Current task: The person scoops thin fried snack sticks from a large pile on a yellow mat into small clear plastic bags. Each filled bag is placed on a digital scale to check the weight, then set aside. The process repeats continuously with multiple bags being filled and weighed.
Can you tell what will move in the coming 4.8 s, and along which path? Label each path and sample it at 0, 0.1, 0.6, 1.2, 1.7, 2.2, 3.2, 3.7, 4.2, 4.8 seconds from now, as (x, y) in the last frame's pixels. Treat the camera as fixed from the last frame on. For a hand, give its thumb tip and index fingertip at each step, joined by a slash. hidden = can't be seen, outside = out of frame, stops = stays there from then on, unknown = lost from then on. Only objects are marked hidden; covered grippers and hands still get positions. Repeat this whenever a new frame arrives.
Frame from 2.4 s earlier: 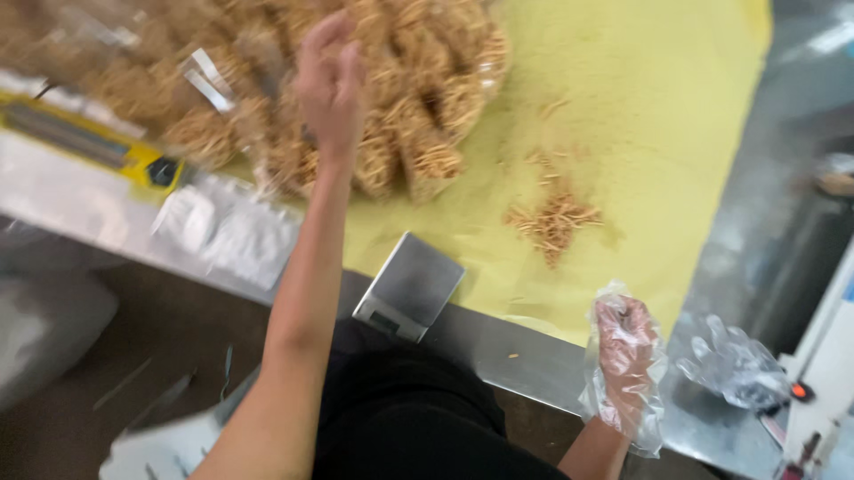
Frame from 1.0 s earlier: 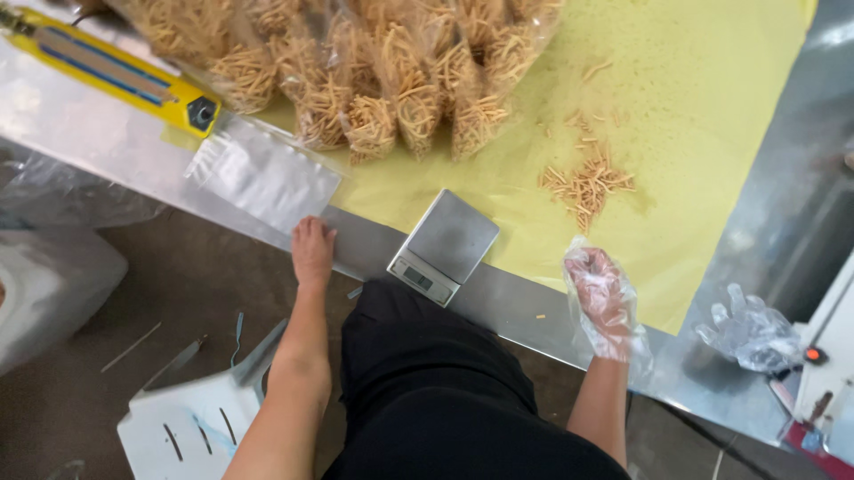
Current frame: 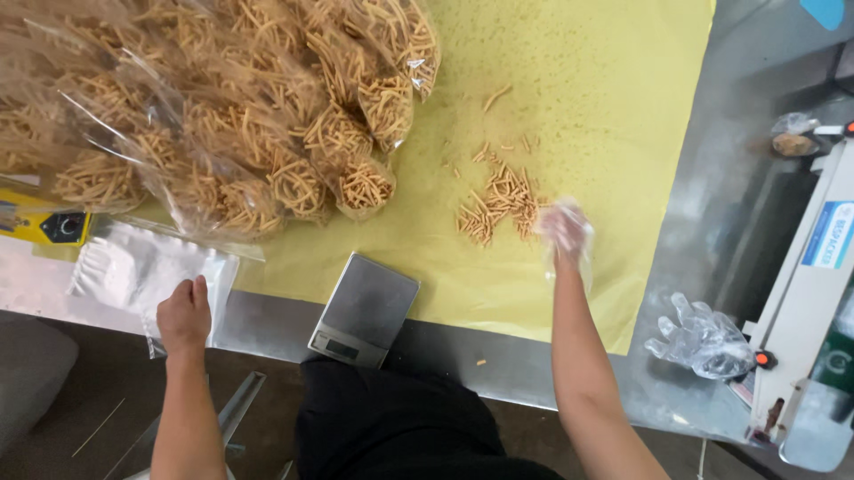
small clear plastic bag: (167, 280) (169, 273) (243, 274) (348, 293) (373, 273) (449, 212) (481, 207) (474, 188) (471, 183) (473, 199)
loose fried snack sticks: (504, 203) (508, 203) (493, 193) (493, 121) (492, 134) (511, 160) (535, 153) (513, 126) (481, 141) (566, 173)
clear disposable glove: (564, 235) (589, 253) (518, 201) (525, 141) (518, 104) (548, 185) (584, 245) (538, 147) (497, 169) (576, 218)
left hand: (200, 277)/(198, 290) (197, 278)/(201, 290) (280, 266)/(257, 269) (359, 265)/(346, 263) (397, 298)/(405, 274) (473, 242)/(487, 202) (492, 244)/(504, 188) (473, 234)/(484, 176) (471, 228)/(482, 170) (510, 224)/(520, 174)
right hand: (560, 201)/(546, 202) (588, 212)/(587, 212) (500, 196)/(535, 167) (479, 148)/(527, 103) (473, 120)/(483, 64) (516, 174)/(522, 150) (547, 236)/(595, 203) (491, 166)/(518, 102) (461, 172)/(451, 155) (576, 199)/(583, 186)

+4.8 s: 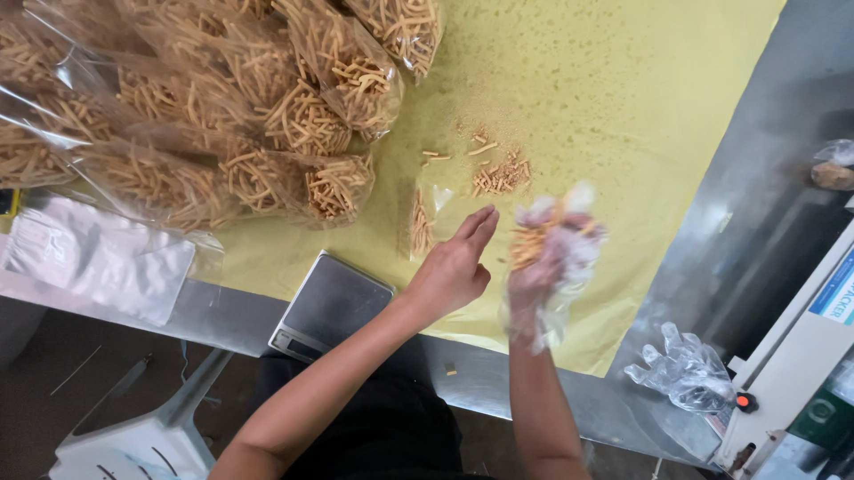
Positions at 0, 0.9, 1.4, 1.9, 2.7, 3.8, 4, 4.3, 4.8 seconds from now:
small clear plastic bag: (440, 224) (416, 219) (426, 229) (428, 230) (460, 244) (432, 237) stops
loose fried snack sticks: (536, 237) (458, 158) (555, 239) hidden hidden hidden hidden hidden hidden
clear disposable glove: (554, 260) (477, 177) (580, 255) (525, 188) (573, 348) (535, 395) (520, 379) (496, 348) (503, 339)
left hand: (473, 269)/(492, 212) (417, 286)/(437, 216) (460, 282)/(480, 220) (448, 282)/(467, 216) (463, 316)/(492, 249) outside/(487, 460) (482, 414)/(492, 393) (475, 356)/(491, 339) (490, 340)/(505, 311)
right hand: (556, 241)/(568, 221) (437, 168)/(439, 159) (545, 210)/(542, 197) (491, 173)/(508, 139) (562, 306)/(569, 301) (550, 376)/(569, 362) (531, 355)/(557, 345) (504, 323)/(510, 308) (506, 328)/(526, 307)

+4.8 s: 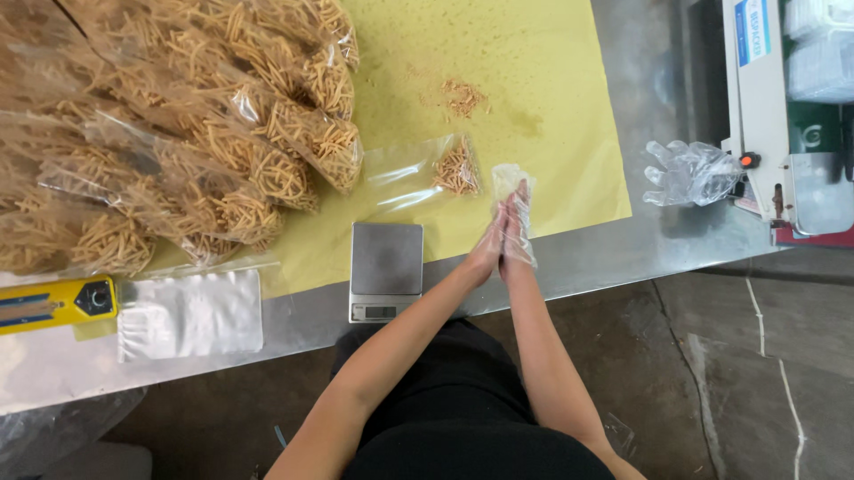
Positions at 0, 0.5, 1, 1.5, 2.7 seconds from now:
small clear plastic bag: (423, 173) (423, 173) (423, 173) (423, 173) (443, 202)
silver digital scale: (386, 271) (386, 271) (386, 271) (381, 268) (372, 298)
clear disposable glove: (514, 213) (471, 207) (451, 232) (492, 211) (395, 221)
left hand: (503, 211)/(504, 196) (439, 179)/(487, 186) (413, 236)/(434, 223) (368, 251)/(333, 255) (350, 293)/(342, 278)
right hand: (511, 201)/(519, 187) (526, 233)/(536, 218) (488, 236)/(481, 231) (504, 226)/(503, 221) (411, 211)/(415, 189)

